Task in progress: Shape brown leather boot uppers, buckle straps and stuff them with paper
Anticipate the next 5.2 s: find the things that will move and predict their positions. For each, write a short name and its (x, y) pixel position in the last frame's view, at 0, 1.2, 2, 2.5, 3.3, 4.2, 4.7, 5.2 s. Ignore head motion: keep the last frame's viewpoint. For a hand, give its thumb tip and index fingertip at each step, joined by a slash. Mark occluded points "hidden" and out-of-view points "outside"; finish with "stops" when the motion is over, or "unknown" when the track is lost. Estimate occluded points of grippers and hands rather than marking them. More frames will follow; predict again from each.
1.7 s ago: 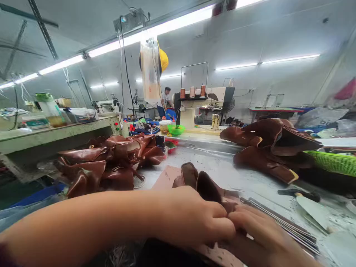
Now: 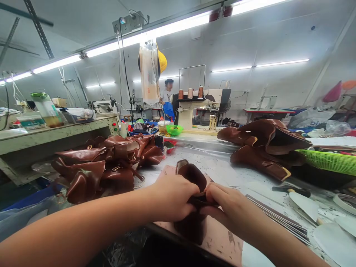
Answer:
brown leather boot upper with buckle strap: (191, 204) (190, 203) (200, 203) (213, 210) (216, 219) (221, 231) (219, 231) (214, 229)
left hand: (191, 208)/(190, 205) (194, 198)/(192, 199) (199, 201)/(202, 206) (205, 205)/(218, 200) unknown
right hand: (206, 205)/(212, 208) (204, 198)/(192, 184) (206, 197)/(214, 197) (233, 220)/(237, 213) (250, 229)/(255, 238) (268, 248)/(256, 236) (258, 245)/(258, 237) (240, 233)/(248, 224)

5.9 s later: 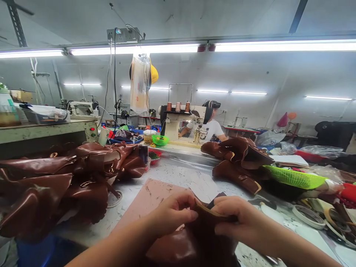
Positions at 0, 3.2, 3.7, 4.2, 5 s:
brown leather boot upper with buckle strap: (197, 239) (196, 220) (183, 219) (174, 241) (172, 229)
left hand: (196, 219)/(190, 213) (151, 213)/(155, 218) (147, 206)/(150, 208) (149, 213)/(152, 214) (148, 213)/(154, 214)

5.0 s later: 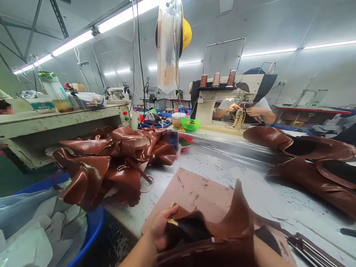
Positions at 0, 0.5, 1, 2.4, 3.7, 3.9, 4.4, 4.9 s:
brown leather boot upper with buckle strap: (214, 239) (207, 232) (208, 236) (209, 242) (213, 240) (212, 238) (214, 229) (216, 233)
left hand: (180, 206)/(188, 211) (182, 261)/(191, 234) (175, 246)/(186, 228) (173, 222)/(187, 220) (177, 218)/(193, 216) (178, 219)/(193, 217) outside/(245, 260) outside/(236, 266)

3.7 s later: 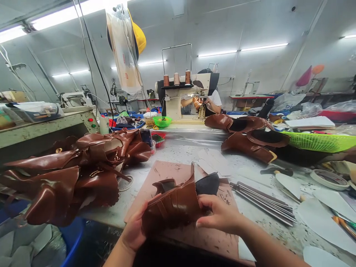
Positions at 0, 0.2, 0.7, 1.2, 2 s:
brown leather boot upper with buckle strap: (177, 204) (177, 203) (179, 197) (180, 200) (179, 182)
left hand: (151, 200)/(162, 193) (152, 201)/(162, 195) (197, 228)/(197, 207) (188, 220)/(193, 215) (174, 206)/(180, 192)
right hand: (196, 225)/(201, 219) (195, 220)/(199, 219) (197, 210)/(197, 212) (200, 214)/(201, 216) (188, 207)/(187, 207)

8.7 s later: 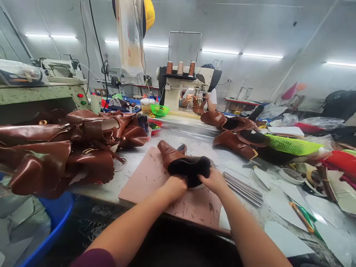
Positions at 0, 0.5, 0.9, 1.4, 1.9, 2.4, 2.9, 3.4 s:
brown leather boot upper with buckle strap: (182, 163) (171, 169) (171, 167) (171, 166) (169, 161) (192, 162) stops
right hand: (199, 175)/(199, 174) (188, 191)/(185, 179) (199, 182)/(200, 184) (197, 181)/(199, 182) (169, 166)/(169, 164) (204, 167)/(198, 166) (198, 179)/(198, 180) (196, 179)/(198, 177)

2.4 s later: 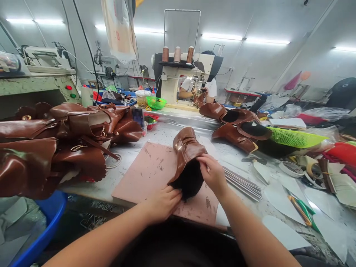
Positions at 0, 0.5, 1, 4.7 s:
left hand: (178, 207)/(183, 196) (187, 229)/(185, 196) (190, 198)/(191, 194) unknown
right hand: (200, 164)/(195, 163) (194, 176)/(195, 177) (192, 176)/(195, 174) unknown

